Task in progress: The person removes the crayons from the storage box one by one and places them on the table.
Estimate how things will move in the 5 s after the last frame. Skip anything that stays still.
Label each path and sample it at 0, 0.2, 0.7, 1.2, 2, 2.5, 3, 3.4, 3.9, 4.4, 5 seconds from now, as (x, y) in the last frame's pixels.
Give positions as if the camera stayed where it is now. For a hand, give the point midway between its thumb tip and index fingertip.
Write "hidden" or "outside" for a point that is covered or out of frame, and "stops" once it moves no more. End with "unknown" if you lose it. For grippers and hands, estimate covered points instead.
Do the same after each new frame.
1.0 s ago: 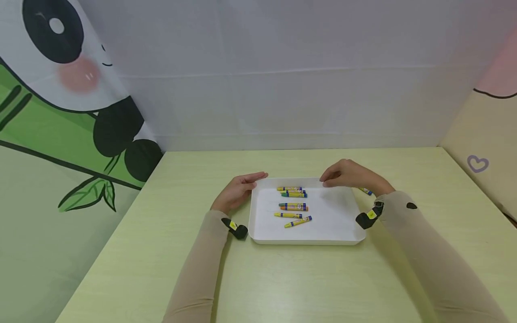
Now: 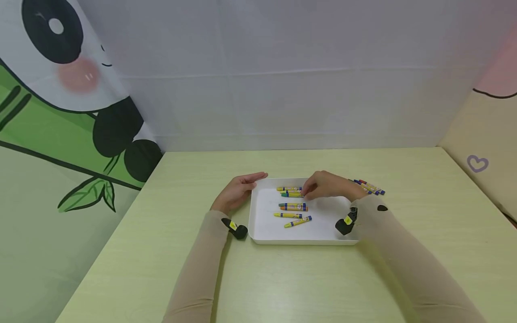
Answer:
blue crayon with yellow wrapper: (292, 205) (292, 205) (292, 205) (290, 207) (291, 207) (293, 204) (295, 202) (297, 198) (302, 198) (315, 189) (333, 181)
right hand: (296, 197) (295, 199) (294, 204) (293, 208) (293, 209) (295, 205) (297, 202) (300, 199) (306, 200) (318, 192) (336, 185)

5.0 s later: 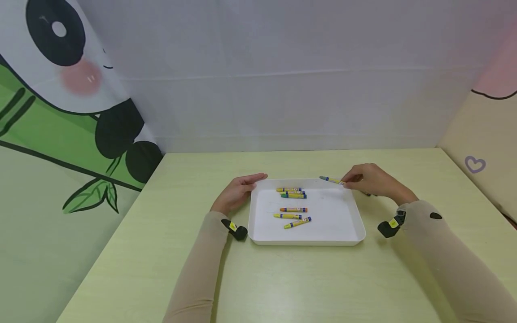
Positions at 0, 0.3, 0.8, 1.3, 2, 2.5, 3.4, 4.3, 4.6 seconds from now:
blue crayon with yellow wrapper: (333, 180) (342, 179) (351, 180) (357, 178) (364, 178) (372, 180) (375, 189) (376, 185) (377, 185)
right hand: (336, 184) (344, 183) (352, 184) (358, 183) (365, 183) (372, 185) (377, 194) (377, 189) (375, 185)

